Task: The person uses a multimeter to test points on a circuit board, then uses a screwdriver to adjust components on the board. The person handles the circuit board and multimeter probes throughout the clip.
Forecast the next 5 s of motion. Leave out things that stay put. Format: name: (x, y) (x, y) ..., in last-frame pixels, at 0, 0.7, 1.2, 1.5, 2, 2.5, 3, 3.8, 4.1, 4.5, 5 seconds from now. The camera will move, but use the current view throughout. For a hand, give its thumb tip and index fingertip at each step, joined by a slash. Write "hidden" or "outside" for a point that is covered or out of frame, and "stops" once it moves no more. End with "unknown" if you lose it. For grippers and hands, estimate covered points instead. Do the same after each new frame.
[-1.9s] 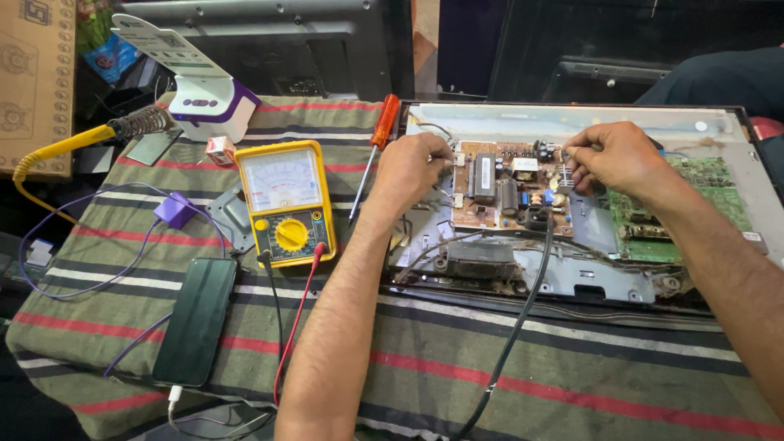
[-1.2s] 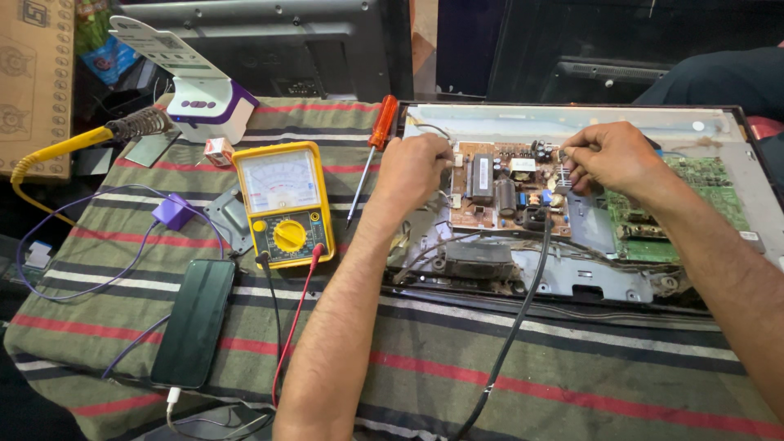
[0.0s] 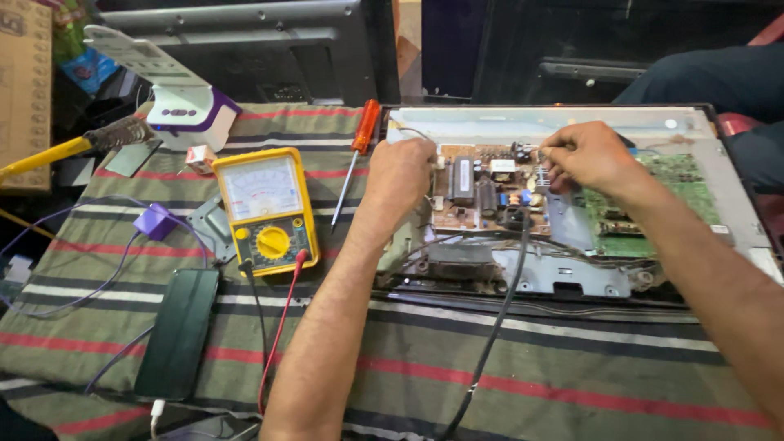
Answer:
right hand: (546, 152)/(538, 153) (599, 131)/(599, 125) (594, 165)/(594, 149) (597, 152)/(596, 140) (598, 147)/(596, 137) (596, 150)/(596, 139) (594, 152)/(594, 138) (603, 155)/(601, 146) (602, 156)/(596, 147) (605, 157)/(595, 148) (590, 148)/(592, 140)

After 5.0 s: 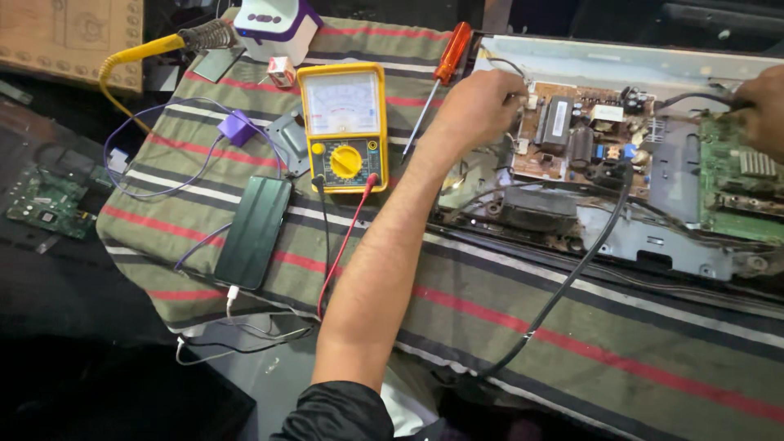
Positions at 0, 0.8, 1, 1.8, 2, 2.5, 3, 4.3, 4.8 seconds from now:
left hand: (519, 100)/(520, 96) (526, 80)/(517, 84) (511, 78)/(503, 87) (474, 166)/(457, 153) (441, 226)/(431, 196) (448, 214)/(440, 206) (449, 199)/(435, 206) (450, 224)/(443, 217) (448, 221)/(441, 217)
right hand: (714, 114)/(720, 104) (720, 121)/(723, 114) (706, 128)/(713, 120) (715, 164)/(719, 165) (689, 228)/(696, 223) (607, 373)/(619, 363) (589, 375)/(614, 372) (569, 362)/(583, 353) (568, 367)/(579, 358)

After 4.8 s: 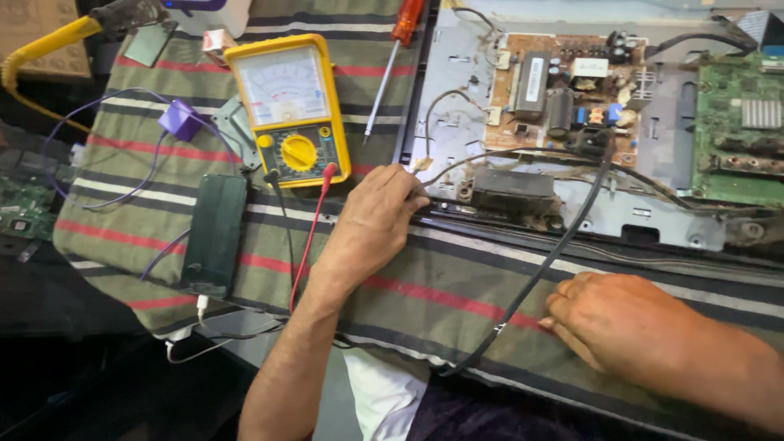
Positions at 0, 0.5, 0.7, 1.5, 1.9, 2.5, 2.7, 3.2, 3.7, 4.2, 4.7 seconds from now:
left hand: (423, 201)/(414, 197) (419, 202)/(412, 198) (419, 202)/(413, 196) (397, 174)/(401, 178) (381, 179)/(388, 184) (392, 193)/(394, 193) (394, 195)/(395, 195) (396, 195)/(398, 187) (421, 209)/(415, 193) (419, 201)/(418, 190) (393, 199)/(398, 192)
right hand: (557, 336)/(568, 324) (552, 317)/(563, 302) (549, 287)/(535, 241) (539, 266)/(528, 222) (535, 265)/(533, 220) (537, 265)/(535, 220) (539, 263)/(537, 220) (532, 265)/(533, 221) stops

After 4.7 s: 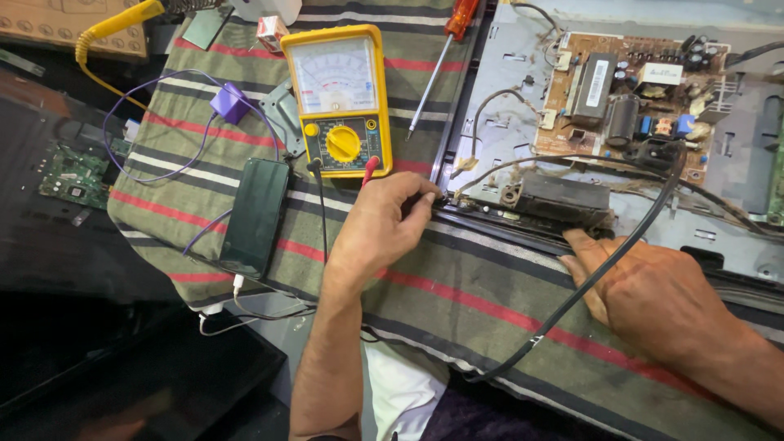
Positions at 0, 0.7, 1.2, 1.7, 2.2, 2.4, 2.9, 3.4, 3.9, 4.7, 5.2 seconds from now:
orange-handled screwdriver: (456, 27) (456, 27) (456, 27) (456, 27) (456, 27) (456, 27) (456, 27) (485, 3) outside outside outside
left hand: (432, 197)/(437, 191) (448, 208)/(447, 197) (449, 191)/(449, 182) (435, 160)/(435, 151) (399, 208)/(400, 201) (293, 225)/(309, 216) (390, 218)/(385, 192) (406, 223)/(407, 207) (405, 206)/(409, 198) (463, 103)/(475, 91) (578, 58)/(591, 62)
right hand: (567, 276)/(572, 233) (566, 276)/(572, 233) (570, 268)/(570, 229) (560, 252)/(569, 236) (575, 247)/(585, 224) (597, 246)/(609, 223) (545, 150)/(564, 137) (461, 67)/(460, 52) (464, 18)/(472, 23) outside outside

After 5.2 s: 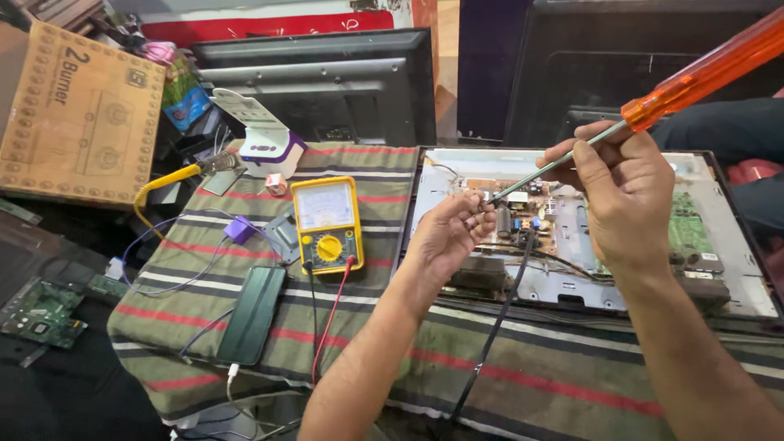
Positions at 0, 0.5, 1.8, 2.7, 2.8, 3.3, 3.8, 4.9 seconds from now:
orange-handled screwdriver: (639, 115) (609, 134) (610, 139) (620, 136) (621, 136) (634, 115) (596, 109) (583, 114)
left hand: (470, 198)/(479, 200) (450, 202)/(462, 205) (462, 205)/(497, 191) (495, 221)/(511, 215) (497, 224)/(512, 217) (481, 195)/(503, 200) (473, 153)/(486, 147) (505, 155)/(523, 155)
right hand: (582, 146)/(580, 133) (558, 163)/(559, 158) (560, 165)/(559, 160) (567, 168)/(558, 160) (568, 173)/(556, 165) (597, 143)/(594, 143) (576, 130)/(573, 131) (560, 135)/(561, 136)

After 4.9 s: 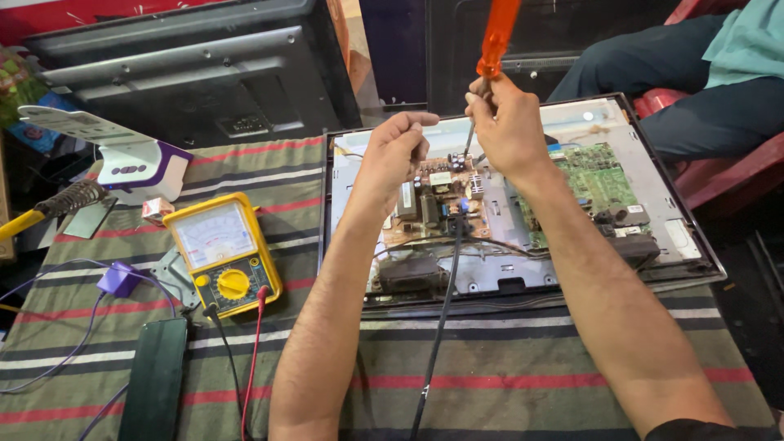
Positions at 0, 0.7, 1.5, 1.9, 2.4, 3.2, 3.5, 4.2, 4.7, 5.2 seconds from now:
orange-handled screwdriver: (489, 67) (473, 77) (482, 86) (489, 90) (529, 63) (590, 47) (579, 77) (516, 155) stops
left hand: (417, 126)/(436, 123) (415, 124)/(429, 126) (441, 136)/(440, 145) (451, 149)/(446, 157) (455, 152)/(451, 157) (479, 181)/(478, 174) (464, 191)/(469, 172) (442, 159)/(442, 158) (437, 152)/(440, 154) (325, 110)/(323, 85)
right hand: (469, 95)/(471, 96) (454, 104)/(466, 104) (461, 107)/(464, 113) (467, 109)/(469, 116) (492, 82)/(492, 95) (534, 79)/(524, 94) (526, 106)/(521, 120) (490, 182)/(490, 181) (488, 182)/(485, 184) (488, 190)/(497, 195)

